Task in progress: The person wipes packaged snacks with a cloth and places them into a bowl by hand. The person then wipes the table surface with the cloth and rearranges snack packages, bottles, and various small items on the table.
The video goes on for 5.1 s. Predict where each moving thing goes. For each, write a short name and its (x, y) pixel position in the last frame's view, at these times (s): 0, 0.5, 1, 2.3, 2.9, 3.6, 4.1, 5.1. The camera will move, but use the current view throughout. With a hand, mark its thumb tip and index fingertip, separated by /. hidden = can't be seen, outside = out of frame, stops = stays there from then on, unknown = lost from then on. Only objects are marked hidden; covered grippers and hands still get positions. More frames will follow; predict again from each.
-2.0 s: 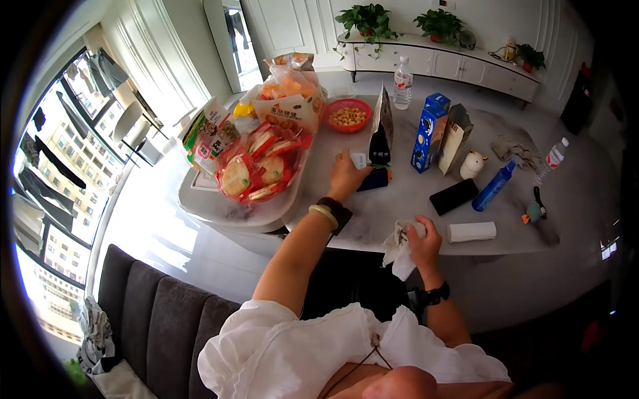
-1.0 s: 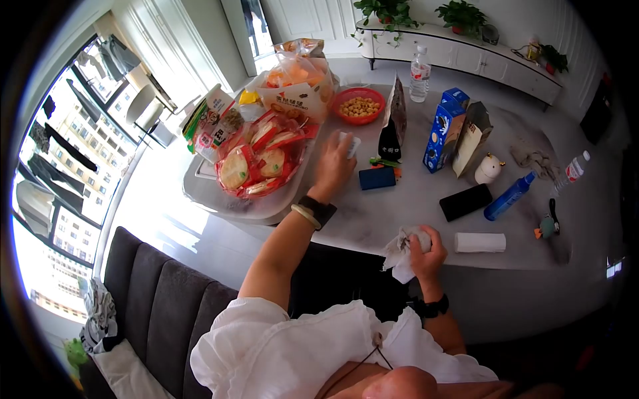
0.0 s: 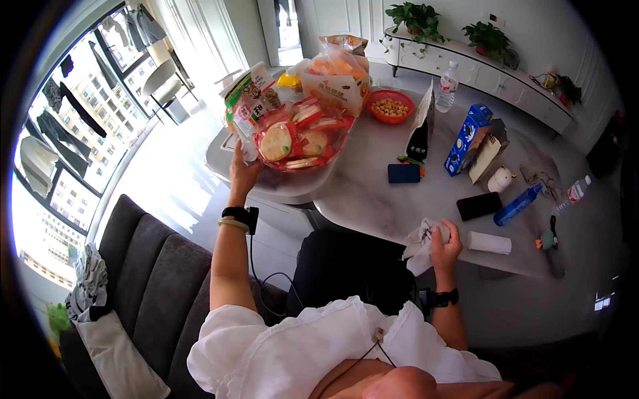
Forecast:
dark blue power bank: (403, 174) (403, 174) (373, 177) (330, 181) (330, 181) (336, 175) (344, 156) (341, 163)
left hand: (262, 160)/(242, 141) (392, 188)/(390, 162) (371, 185)/(366, 174) (410, 164)/(404, 156) (410, 165)/(403, 159) (331, 191)/(337, 185) (346, 175)/(347, 169) (404, 176)/(406, 166)

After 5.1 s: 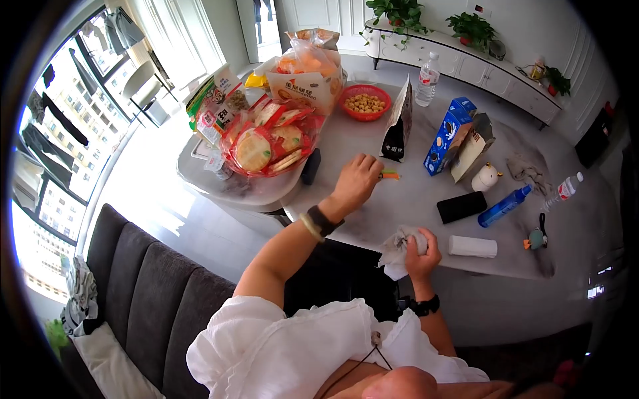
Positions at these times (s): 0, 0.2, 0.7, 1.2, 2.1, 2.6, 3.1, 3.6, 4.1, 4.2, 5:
orange and green lighters: (388, 174) (309, 191) (268, 178) (263, 180) stops
white wiping cloth: (398, 250) (397, 252) (396, 254) (395, 254) (400, 252) (400, 254) (398, 254) (411, 227) (410, 211) (423, 209) (423, 209)
white and black snack pouch: (398, 124) (398, 124) (398, 124) (398, 124) (398, 124) (398, 124) (398, 124) (398, 124) (398, 124) (398, 124) (374, 128)
left hand: (377, 180)/(378, 170) (297, 198)/(298, 189) (259, 188)/(258, 186) (248, 191)/(249, 184) (386, 185)/(392, 185) (345, 200)/(346, 197) (320, 206)/(323, 202) (323, 211)/(324, 202) (321, 209)/(321, 197) stops
right hand: (411, 238)/(420, 229) (412, 238)/(420, 229) (413, 238)/(421, 229) (413, 238)/(421, 229) (411, 239)/(421, 230) (412, 239)/(422, 230) (412, 237)/(421, 229) (416, 195)/(428, 185) (408, 194)/(423, 175) (405, 180)/(426, 158) (364, 149)/(379, 140)

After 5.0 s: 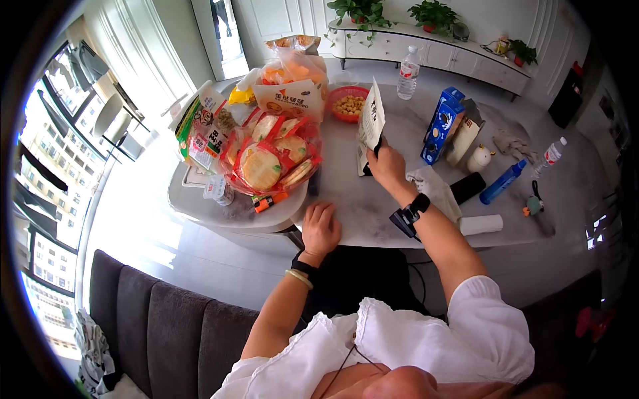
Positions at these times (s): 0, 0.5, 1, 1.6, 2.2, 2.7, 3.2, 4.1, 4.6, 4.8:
white and black snack pouch: (370, 129) (332, 123) (331, 124) (331, 126) (338, 125) (386, 128) (385, 137) (146, 175) (172, 160) (175, 161)
left hand: (334, 218)/(334, 208) (335, 219)/(335, 209) (333, 220)/(334, 209) (332, 220)/(332, 211) (332, 220)/(333, 211) (336, 219)/(332, 207) (336, 229)/(330, 215) (157, 210)/(162, 201) (178, 184)/(189, 187) (181, 182)/(190, 192)
right hand: (368, 150)/(380, 139) (320, 155)/(340, 136) (326, 163)/(339, 135) (333, 161)/(342, 133) (350, 144)/(348, 140) (406, 163)/(400, 150) (405, 167)/(402, 162) (165, 192)/(160, 171) (168, 151)/(174, 147) (175, 152)/(180, 148)

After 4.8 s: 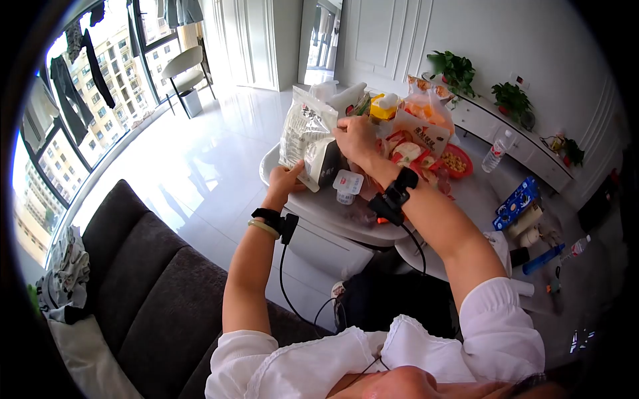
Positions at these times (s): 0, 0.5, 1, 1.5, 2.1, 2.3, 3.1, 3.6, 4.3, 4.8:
blue cookie box: (513, 204) (513, 204) (517, 204) (516, 203) (491, 178) (469, 167) (469, 164) (481, 165) stops
blue cookie box: (550, 197) (550, 197) (550, 197) (550, 197) (550, 197) (550, 197) (550, 197) (530, 196) (491, 184) (483, 180)
left hand: (302, 160)/(302, 175) (298, 170)/(285, 169) (435, 268)/(442, 257) (451, 263)/(457, 251) (449, 260)/(455, 251) (449, 260)/(454, 253) stops
right hand: (333, 130)/(336, 129) (395, 165)/(392, 144) (510, 213)/(527, 215) (507, 209)/(520, 213) (476, 188)/(484, 182) (451, 178)/(462, 170) (451, 179)/(462, 168) (524, 190)/(534, 179) (468, 180)/(473, 158) (466, 176)/(476, 154)

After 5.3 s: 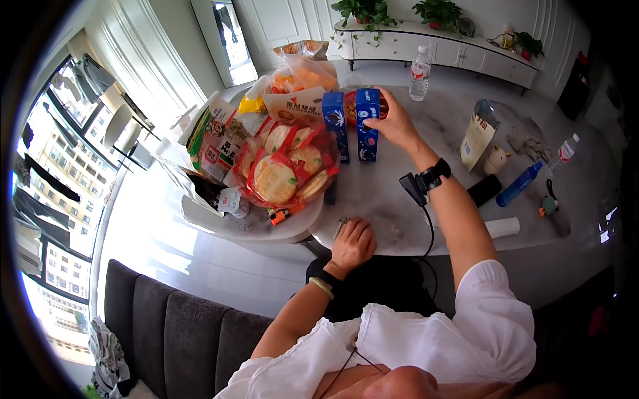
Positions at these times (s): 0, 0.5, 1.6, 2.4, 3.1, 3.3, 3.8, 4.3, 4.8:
beige snack pouch: (478, 136) (478, 136) (430, 126) (378, 133) stops
black smartphone: (483, 191) (483, 191) (483, 191) (483, 191) (483, 191) (483, 191) (483, 191) (473, 187) (376, 188)
right hand: (366, 123)/(373, 88) (355, 122)/(364, 90) (447, 111)/(446, 107) (378, 125)/(388, 112) (379, 140)/(388, 131) (378, 142)/(389, 132) (481, 176)/(476, 157) (486, 190)/(479, 175) (384, 201)/(390, 184)

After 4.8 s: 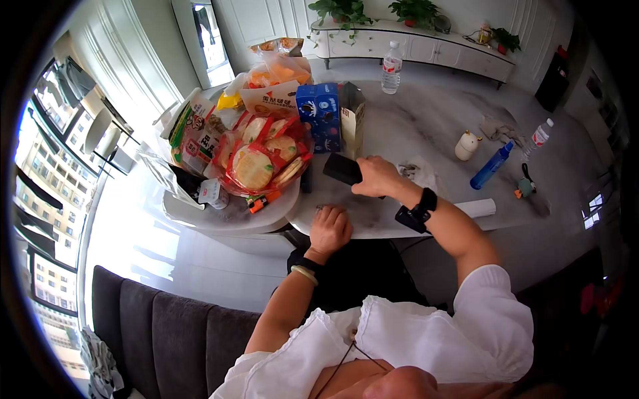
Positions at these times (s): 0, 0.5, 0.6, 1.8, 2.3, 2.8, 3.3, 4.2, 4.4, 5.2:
beige snack pouch: (352, 120) (352, 120) (352, 120) (359, 112) (372, 126) stops
black smartphone: (349, 173) (336, 168) (335, 168) (348, 163) stops
blue spray bottle: (491, 167) (491, 167) (491, 167) (491, 167) (491, 167) (491, 167) (491, 167) (408, 136) (393, 134) (389, 138)
right hand: (358, 185)/(364, 170) (341, 182)/(348, 166) (343, 182)/(346, 163) (354, 135)/(366, 131) (392, 133)/(390, 133) (389, 134)/(384, 129) (430, 137)/(444, 115) (396, 140)/(413, 133) (380, 140)/(397, 134) (459, 139)/(487, 132)

